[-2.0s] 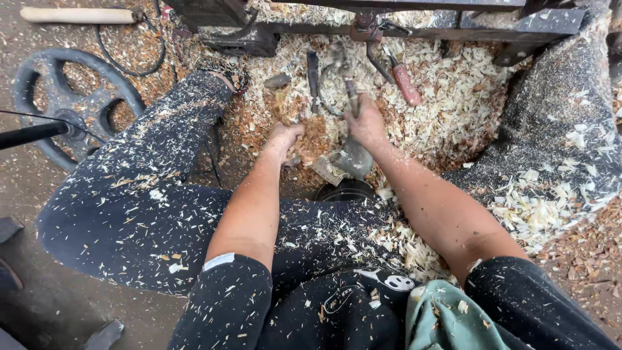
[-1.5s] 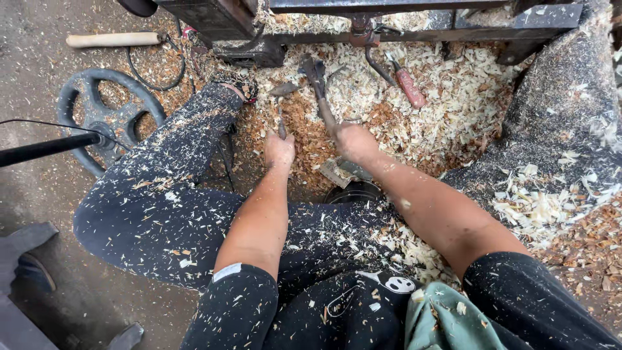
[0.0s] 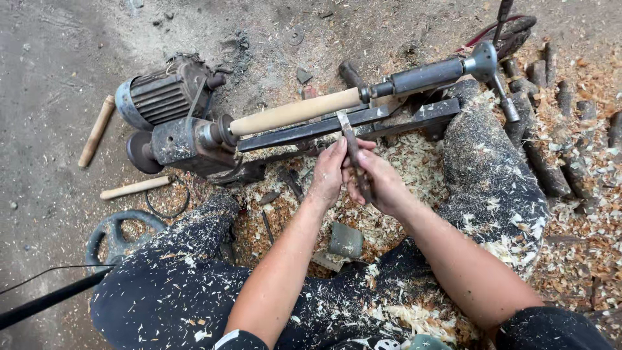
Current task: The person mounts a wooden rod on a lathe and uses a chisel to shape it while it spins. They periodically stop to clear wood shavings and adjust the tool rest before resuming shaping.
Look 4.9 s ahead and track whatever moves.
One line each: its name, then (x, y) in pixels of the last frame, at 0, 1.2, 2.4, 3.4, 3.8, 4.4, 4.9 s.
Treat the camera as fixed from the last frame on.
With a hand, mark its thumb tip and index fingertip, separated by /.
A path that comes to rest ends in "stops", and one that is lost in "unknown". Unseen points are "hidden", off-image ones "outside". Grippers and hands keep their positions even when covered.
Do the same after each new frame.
flat turning chisel: (354, 156) (356, 143) stops
left hand: (341, 137)/(364, 145) (352, 125)/(367, 144) stops
right hand: (357, 158)/(348, 161) (362, 137)/(353, 149) (363, 134)/(358, 151) (362, 135)/(353, 146) stops

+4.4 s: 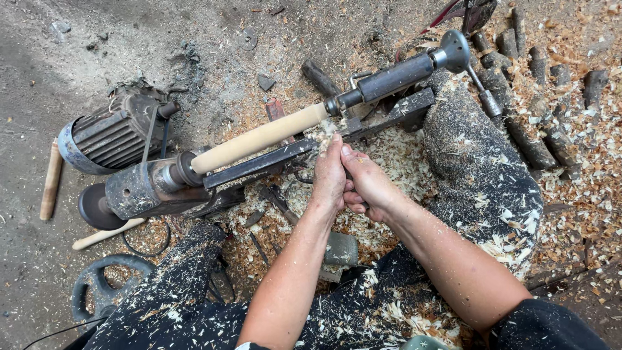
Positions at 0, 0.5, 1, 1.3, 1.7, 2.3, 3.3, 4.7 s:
right hand: (345, 146)/(337, 156) (346, 146)/(338, 162) (347, 147)/(340, 164) (346, 147)/(338, 159) (343, 148)/(334, 160) (342, 149)/(334, 164) (346, 153)/(345, 171) (344, 150)/(333, 159)

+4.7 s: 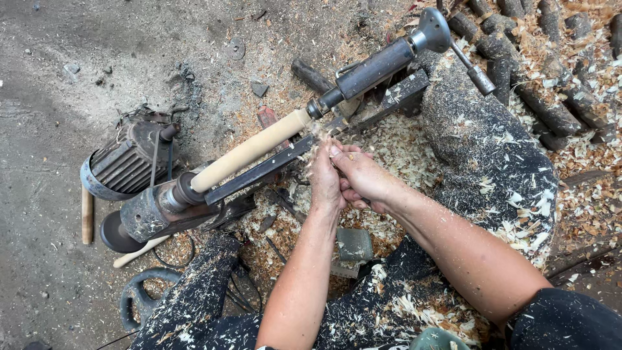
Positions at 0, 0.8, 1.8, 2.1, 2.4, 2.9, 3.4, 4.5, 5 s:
flat turning chisel: (330, 154) (331, 154) (332, 155) (334, 152) (332, 149) (335, 156) (335, 151) (351, 135) (348, 141)
left hand: (323, 137)/(345, 148) (324, 137)/(341, 148) (325, 137)/(341, 149) (327, 135)/(345, 147) (324, 134)/(342, 146) (323, 136)/(342, 148) (327, 133)/(348, 143) (345, 118)/(370, 132) (342, 120)/(371, 136)
right hand: (335, 149)/(329, 159) (336, 150)/(332, 163) (337, 149)/(333, 169) (339, 147)/(339, 169) (337, 146)/(338, 170) (334, 150)/(334, 170) (336, 149)/(333, 157) (347, 137)/(347, 154) (347, 138)/(350, 155)

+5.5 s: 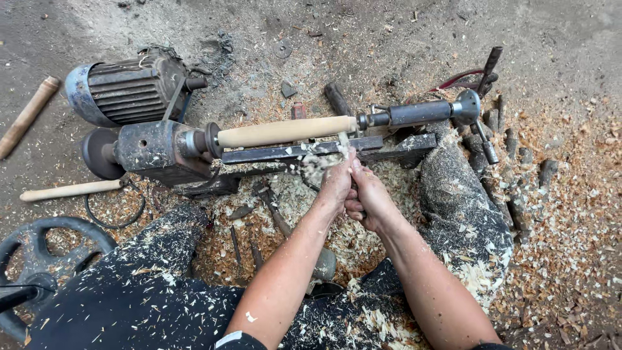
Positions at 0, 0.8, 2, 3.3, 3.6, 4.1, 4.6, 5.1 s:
flat turning chisel: (349, 163) (333, 166) (337, 168) (305, 161) (293, 167) (273, 168) (264, 171) (259, 173)
left hand: (350, 149)/(363, 169) (333, 156)/(346, 167) (338, 156)/(345, 165) (309, 149)/(319, 166) (296, 152)/(310, 165) (278, 153)/(293, 161) (267, 156)/(279, 161) (258, 155)/(274, 161)
right hand: (355, 161)/(347, 175) (335, 168)/(328, 178) (339, 170)/(329, 176) (309, 168)/(298, 182) (291, 166)/(285, 183) (274, 168)/(267, 185) (265, 176)/(258, 188) (259, 174)/(253, 191)

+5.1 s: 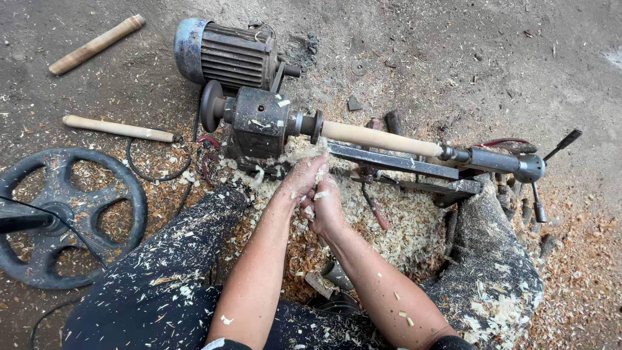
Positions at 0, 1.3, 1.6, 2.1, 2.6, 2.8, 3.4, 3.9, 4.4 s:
flat turning chisel: (319, 170) (311, 170) (316, 167) (316, 166) (346, 175) (355, 177) (331, 166) (321, 168) (315, 170)
left hand: (326, 153)/(327, 163) (320, 153)/(317, 156) (319, 153)/(319, 158) (318, 154)/(321, 160) (348, 165)/(350, 171) (355, 168)/(356, 177) (337, 159)/(336, 173) (327, 161)/(326, 166) (323, 155)/(327, 161)
right hand: (323, 170)/(312, 184) (312, 175)/(302, 169) (320, 166)/(306, 167) (320, 169)/(305, 170) (349, 180)/(338, 182) (360, 187)/(350, 187) (338, 175)/(325, 180) (326, 174)/(315, 176) (327, 166)/(309, 174)

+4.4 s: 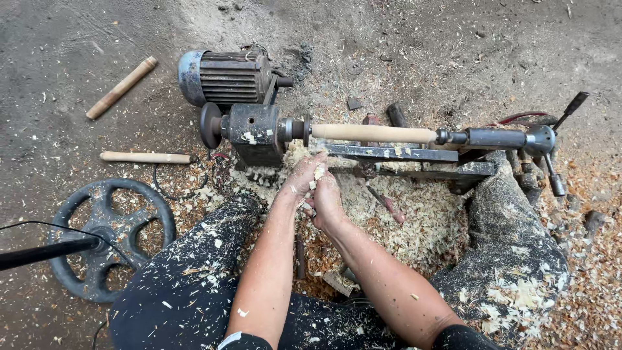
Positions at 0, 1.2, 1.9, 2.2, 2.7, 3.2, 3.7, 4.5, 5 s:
flat turning chisel: (317, 169) (376, 172) (362, 175) (352, 173) (334, 171) (317, 174) (338, 171) (381, 174) (383, 174)
left hand: (324, 153)/(330, 158) (382, 158)/(382, 167) (368, 155)/(362, 151) (356, 159)/(354, 165) (338, 158)/(341, 166) (323, 156)/(328, 166) (343, 160)/(345, 169) (383, 161)/(382, 169) (383, 162)/(381, 170)
right hand: (325, 164)/(310, 174) (384, 177)/(375, 182) (370, 175)/(359, 183) (360, 172)/(345, 180) (340, 171)/(328, 179) (322, 170)/(310, 173) (346, 175)/(335, 177) (396, 172)/(380, 180) (399, 174)/(383, 184)

